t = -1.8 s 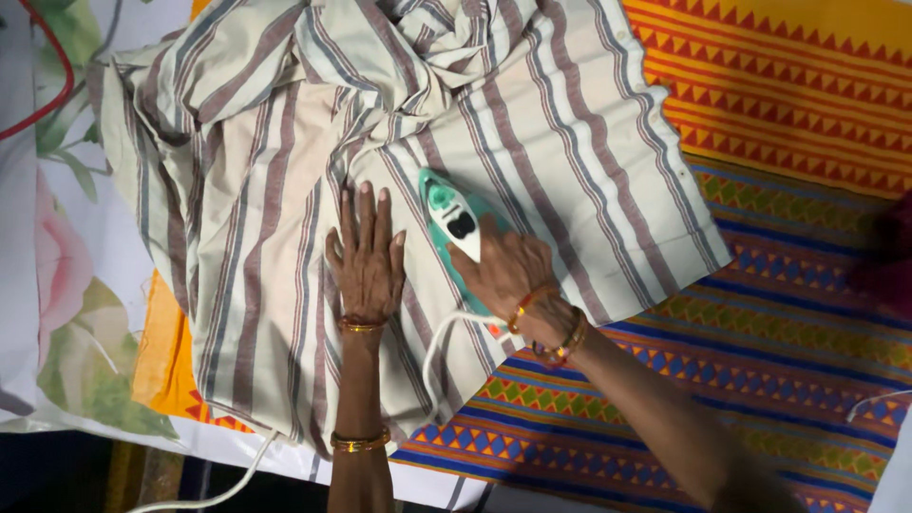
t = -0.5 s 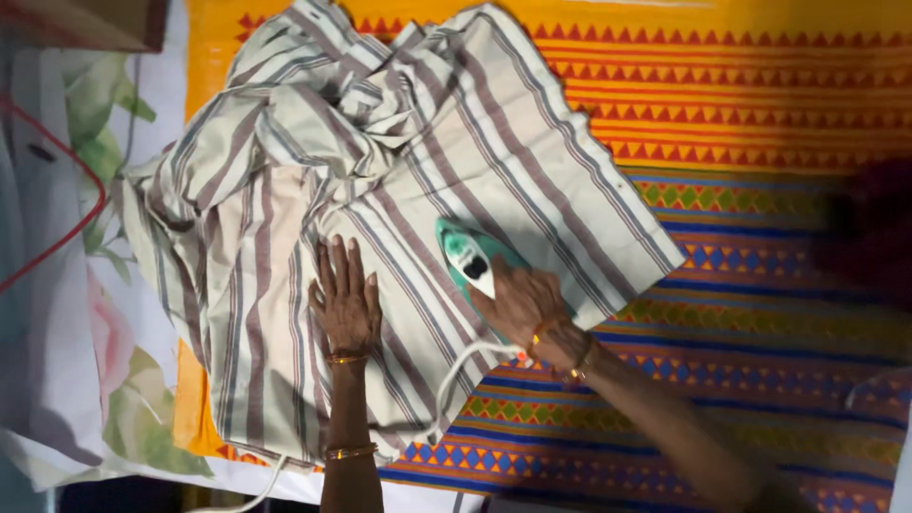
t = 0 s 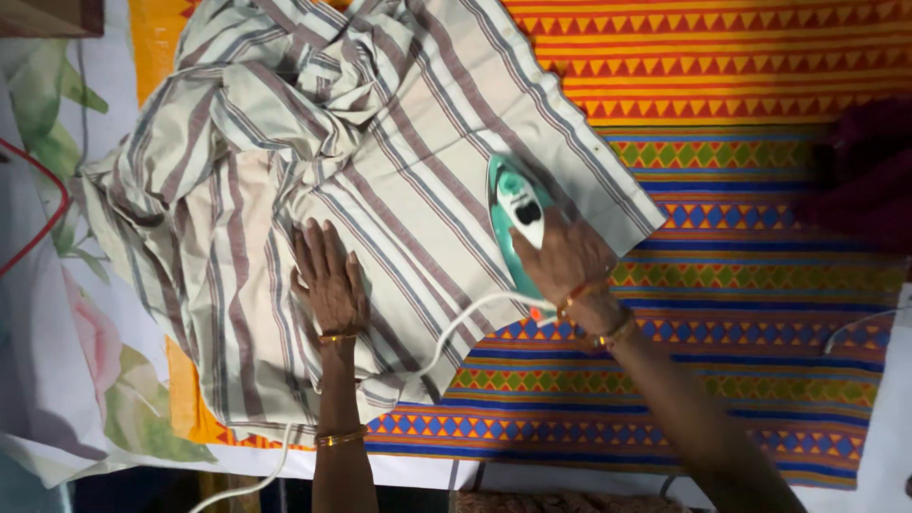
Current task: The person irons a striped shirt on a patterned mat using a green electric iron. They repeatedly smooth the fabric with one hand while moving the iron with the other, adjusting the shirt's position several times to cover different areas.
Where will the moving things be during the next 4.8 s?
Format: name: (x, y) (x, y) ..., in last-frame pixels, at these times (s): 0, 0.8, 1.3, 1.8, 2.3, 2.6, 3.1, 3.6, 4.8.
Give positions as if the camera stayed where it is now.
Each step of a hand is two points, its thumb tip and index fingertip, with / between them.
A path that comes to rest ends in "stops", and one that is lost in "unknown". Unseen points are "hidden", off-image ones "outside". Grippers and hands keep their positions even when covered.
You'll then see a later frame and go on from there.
green and white electric iron: (529, 228) (594, 249) (578, 228) (648, 260) (598, 224) (604, 242) (569, 278) (551, 292) (607, 300)
striped shirt: (349, 207) (349, 207) (349, 207) (359, 211) (366, 215) (338, 229) (345, 257) (344, 274) (351, 279)
left hand: (351, 256)/(324, 223) (468, 234)/(453, 191) (478, 189)/(481, 152) (561, 101)/(573, 82) (552, 107)/(563, 82) (433, 205)/(420, 186) (363, 295)/(333, 294) (334, 373)/(299, 339) (431, 395)/(432, 368)
right hand: (514, 233)/(543, 220) (581, 255)/(621, 239) (569, 236)/(607, 213) (646, 279)/(662, 242) (593, 239)/(626, 211) (600, 261)/(626, 227) (576, 299)/(586, 263) (563, 319)/(561, 276) (602, 300)/(616, 274)

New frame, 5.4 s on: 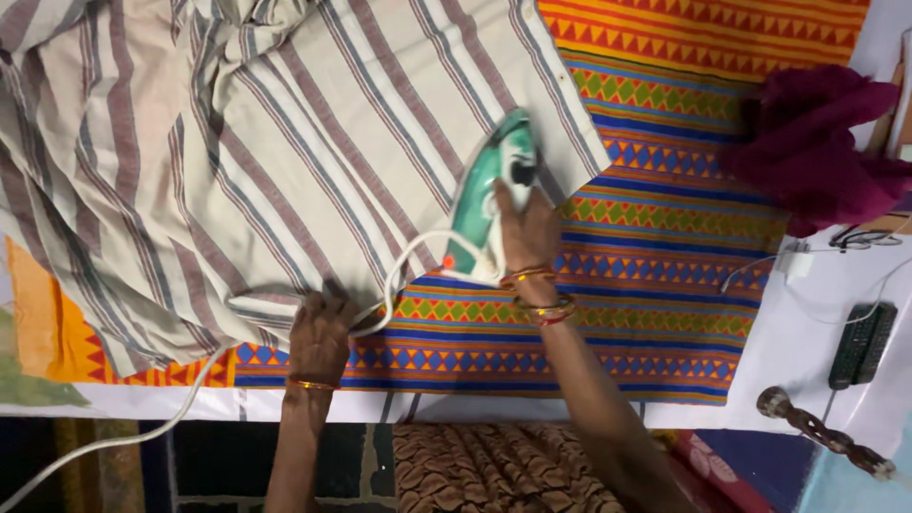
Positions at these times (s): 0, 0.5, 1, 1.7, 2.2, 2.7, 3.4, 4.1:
green and white electric iron: (492, 197) (568, 189) (565, 175) (508, 109) (514, 98) (515, 91) (491, 14) outside
striped shirt: (285, 157) (271, 146) (260, 126) (239, 93) (251, 102) (252, 95) (263, 93) (263, 93)
left hand: (343, 323)/(354, 311) (349, 323)/(356, 321) (357, 284)/(368, 276) outside outside outside outside outside
right hand: (498, 184)/(516, 182) (581, 170)/(611, 158) (566, 178)/(580, 172) (501, 111)/(529, 101) (518, 115)/(505, 100) (502, 105)/(526, 85) (477, 1)/(520, 6) outside

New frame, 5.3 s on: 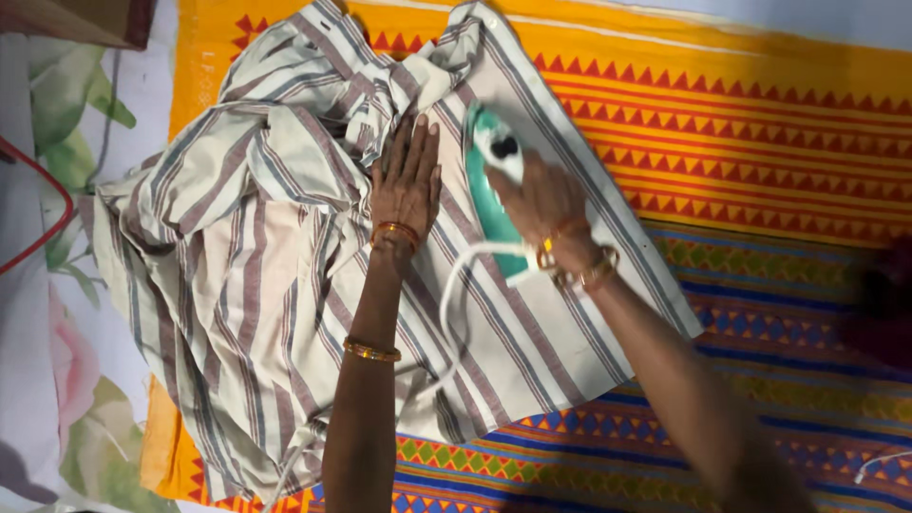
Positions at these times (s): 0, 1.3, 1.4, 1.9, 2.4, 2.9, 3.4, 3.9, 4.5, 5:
green and white electric iron: (500, 185) (520, 269) (513, 260) (461, 218) (497, 297) (451, 232) (504, 287) (491, 265) (458, 229) (441, 260)
striped shirt: (370, 256) (390, 241) (395, 241) (400, 247) (399, 252) (400, 244) (402, 240) (404, 241) (396, 244) (392, 240)
left hand: (435, 169)/(432, 124) (351, 158)/(363, 126) (356, 150)/(367, 122) (326, 213)/(313, 191) (337, 219)/(309, 204) (361, 271)/(351, 245) (349, 258)/(353, 242) (408, 220)/(406, 190) (365, 207)/(364, 152) (344, 216)/(355, 158)
right hand: (486, 174)/(518, 174) (520, 276)/(526, 260) (506, 262)/(534, 251) (458, 222)/(467, 206) (488, 298)/(513, 280) (436, 229)/(468, 219) (500, 290)/(518, 262) (483, 265)/(513, 252) (447, 226)/(476, 219) (431, 266)/(458, 245)

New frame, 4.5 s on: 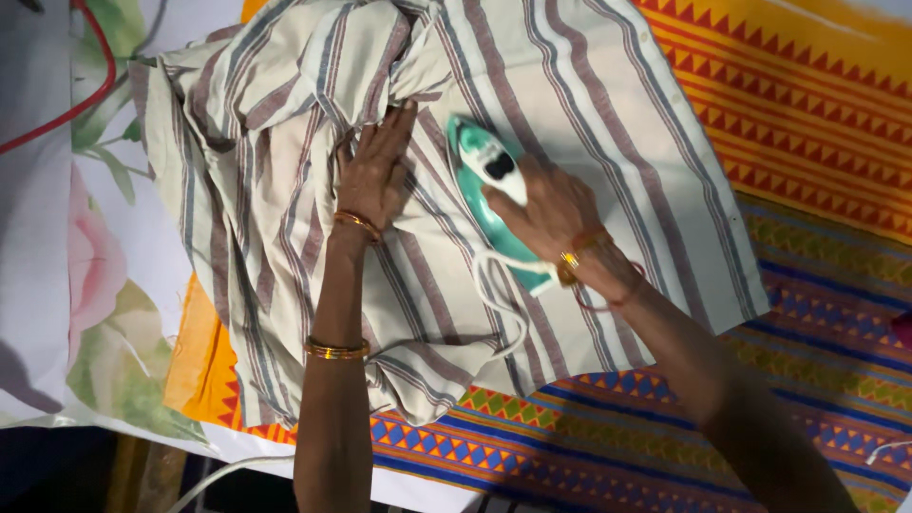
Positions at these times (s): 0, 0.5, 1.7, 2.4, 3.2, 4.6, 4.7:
green and white electric iron: (499, 197) (475, 227) (576, 310) (515, 220) (536, 221) (632, 309) (635, 332)
striped shirt: (428, 207) (424, 202) (437, 191) (440, 195) (411, 193) stops
left hand: (401, 164)/(407, 106) (381, 171)/(399, 110) (468, 68)/(478, 35) (450, 57)/(479, 11) (470, 170)/(474, 128) (505, 287)/(512, 257) (517, 325)/(525, 289)
right hand: (488, 192)/(518, 188) (467, 232)/(496, 213) (577, 328)/(601, 301) (505, 225)/(526, 222) (535, 221)/(554, 215) (646, 322)/(652, 302) (644, 338)/(660, 320)

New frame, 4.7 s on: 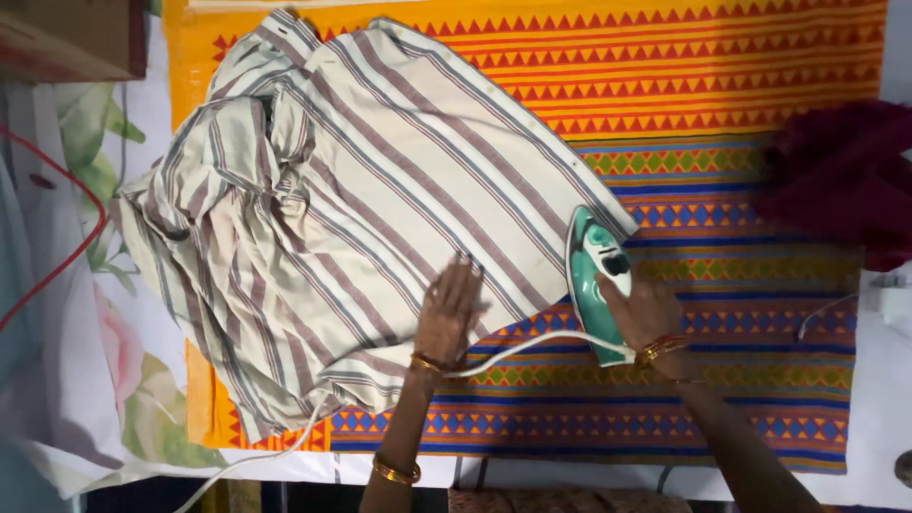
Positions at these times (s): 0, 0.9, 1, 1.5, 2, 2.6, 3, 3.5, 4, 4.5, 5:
green and white electric iron: (604, 282) (663, 342) (679, 355) (788, 268) (801, 308) (810, 295) stops
striped shirt: (356, 221) (386, 239) (390, 237) (386, 232) (390, 235) (383, 253) (385, 263) (419, 283) (435, 294) (410, 282) (408, 254)
left hand: (484, 303)/(478, 267) (486, 364)/(478, 337) (486, 362)/(481, 334) (481, 345)/(475, 325) (467, 355)/(468, 332) (490, 428)/(482, 418) (463, 431)/(458, 423) (510, 467)/(509, 462) (436, 332)/(437, 330) (390, 151)/(387, 133) (447, 82)/(444, 78)
right hand: (602, 283)/(612, 261) (660, 326)/(675, 317) (677, 341)/(680, 337) (758, 298)/(796, 264) (749, 325)/(805, 304) (612, 339)/(624, 324) (580, 310)/(609, 286) (675, 380)/(674, 369) (636, 327)/(641, 305) (572, 269)/(584, 268) (598, 253)/(609, 262)

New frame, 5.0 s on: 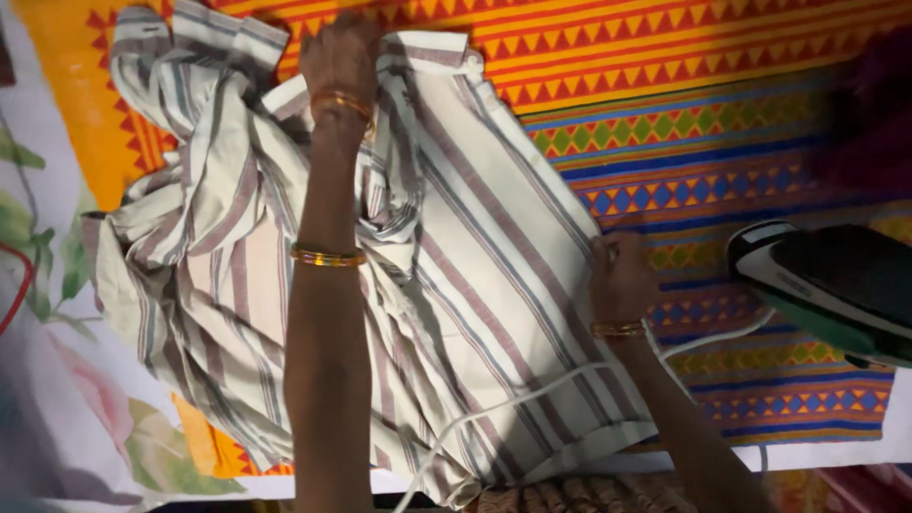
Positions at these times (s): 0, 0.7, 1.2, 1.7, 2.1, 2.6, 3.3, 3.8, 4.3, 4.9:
green and white electric iron: (829, 289) (829, 289) (847, 286) (644, 351) (614, 328) (551, 282) (565, 229) (551, 219) (558, 193) (529, 146)
striped shirt: (378, 264) (411, 265) (437, 316) (443, 351) (447, 333) (415, 320) (416, 274) (418, 267) (405, 243) (406, 241)
left hand: (377, 40)/(372, 35) (563, 317)/(580, 303) (629, 391)/(636, 373) (605, 446)/(605, 433) (520, 418)/(527, 394) (440, 292)/(434, 268) (378, 226)/(366, 208) (445, 78)/(427, 37) (467, 20)/outside (421, 51)/(403, 34)
right hand: (597, 239)/(610, 243) (790, 325)/(813, 324) (811, 303)/(848, 274) (636, 348)/(654, 325) (599, 322)/(634, 306) (535, 276)/(563, 255) (547, 226)/(577, 210) (537, 223)/(566, 206) (539, 197)/(574, 192) (504, 146)/(545, 146)

